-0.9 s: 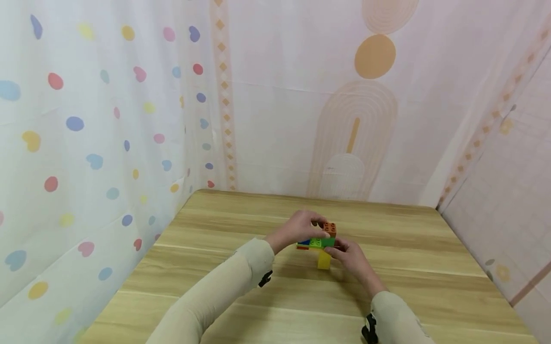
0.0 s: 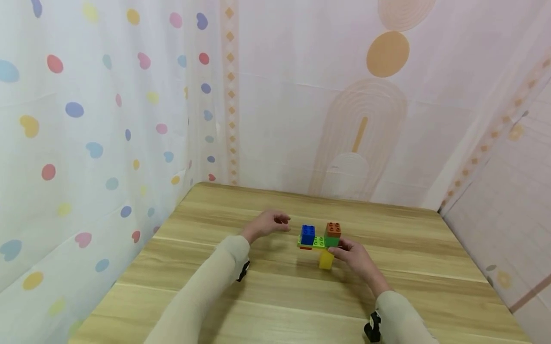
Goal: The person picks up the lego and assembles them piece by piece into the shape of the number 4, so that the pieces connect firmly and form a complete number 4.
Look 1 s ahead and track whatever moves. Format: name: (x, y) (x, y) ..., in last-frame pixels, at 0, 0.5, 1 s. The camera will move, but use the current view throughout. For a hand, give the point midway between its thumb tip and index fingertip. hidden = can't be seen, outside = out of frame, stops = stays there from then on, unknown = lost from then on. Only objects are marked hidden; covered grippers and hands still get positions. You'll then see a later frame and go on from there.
left hand: (277, 222) (287, 235) (289, 239)

